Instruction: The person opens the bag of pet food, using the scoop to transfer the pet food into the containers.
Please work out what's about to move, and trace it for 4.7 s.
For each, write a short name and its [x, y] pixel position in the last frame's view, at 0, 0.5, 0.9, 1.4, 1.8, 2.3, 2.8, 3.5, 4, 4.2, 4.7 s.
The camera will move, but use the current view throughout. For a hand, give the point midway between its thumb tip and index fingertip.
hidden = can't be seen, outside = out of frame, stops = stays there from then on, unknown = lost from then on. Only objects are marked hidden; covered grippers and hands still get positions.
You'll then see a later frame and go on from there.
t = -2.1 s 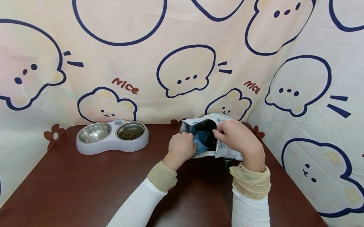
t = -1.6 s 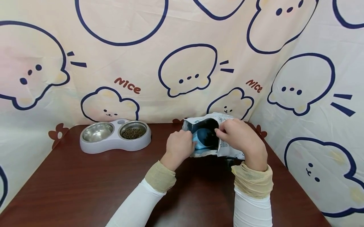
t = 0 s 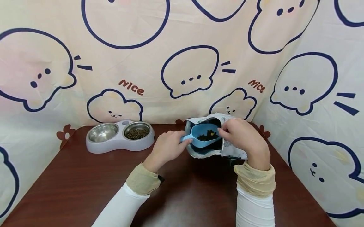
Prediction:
light blue plastic scoop: [203, 134] [194, 137] [184, 134] [169, 129] [140, 127] [109, 130] [96, 132] stops
left hand: [185, 142] [172, 144] [160, 140] [147, 136] [121, 133] [91, 138] [76, 140] [74, 140] [78, 135] stops

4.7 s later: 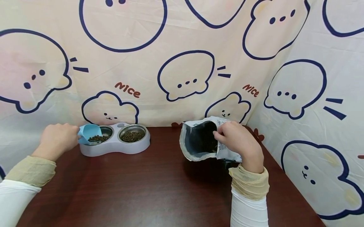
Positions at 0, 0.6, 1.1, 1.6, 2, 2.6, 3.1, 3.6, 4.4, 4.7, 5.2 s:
light blue plastic scoop: [89, 132] [87, 132] [86, 129] [114, 120] [147, 131] [183, 143] [194, 141] [197, 142] hidden hidden hidden
left hand: [72, 137] [67, 136] [68, 135] [92, 132] [123, 140] [159, 149] [177, 144] [183, 143] [192, 145] [195, 145] [196, 143]

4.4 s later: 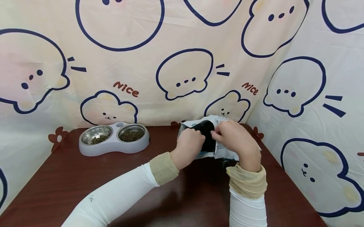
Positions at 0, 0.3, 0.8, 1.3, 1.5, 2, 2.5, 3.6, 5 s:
light blue plastic scoop: hidden hidden hidden [203, 147] [202, 145] [198, 139] [198, 138] [160, 131] [93, 128]
left hand: [191, 144] [194, 144] [195, 142] [193, 145] [191, 147] [185, 148] [181, 148] [135, 140] [73, 138]

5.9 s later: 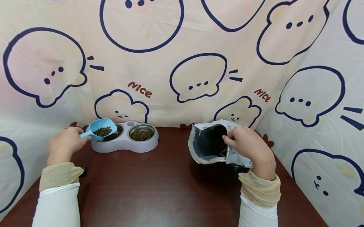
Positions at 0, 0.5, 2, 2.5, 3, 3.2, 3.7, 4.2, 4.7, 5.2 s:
light blue plastic scoop: [101, 129] [102, 130] [100, 129] [99, 125] [104, 123] [108, 117] [121, 114] [161, 125] [194, 142] [207, 143]
left hand: [83, 138] [84, 138] [81, 134] [79, 133] [84, 137] [88, 133] [100, 128] [136, 136] [168, 146] [189, 145]

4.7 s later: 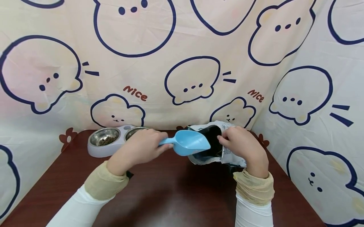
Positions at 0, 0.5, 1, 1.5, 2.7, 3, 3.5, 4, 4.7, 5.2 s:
light blue plastic scoop: [189, 143] [202, 144] [205, 145] hidden [208, 146] [208, 144] [208, 140] [206, 141] [201, 141] [196, 142]
left hand: [163, 147] [184, 147] [192, 149] [199, 146] [196, 149] [195, 150] [190, 149] [188, 149] [179, 151] [172, 151]

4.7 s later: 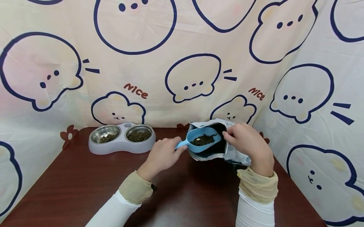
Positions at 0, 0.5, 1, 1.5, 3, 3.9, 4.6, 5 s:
light blue plastic scoop: [201, 139] [196, 140] [191, 141] [188, 142] [101, 124] [94, 134] [96, 131] [96, 131]
left hand: [179, 149] [172, 149] [166, 150] [162, 151] [80, 134] [73, 139] [79, 133] [79, 131]

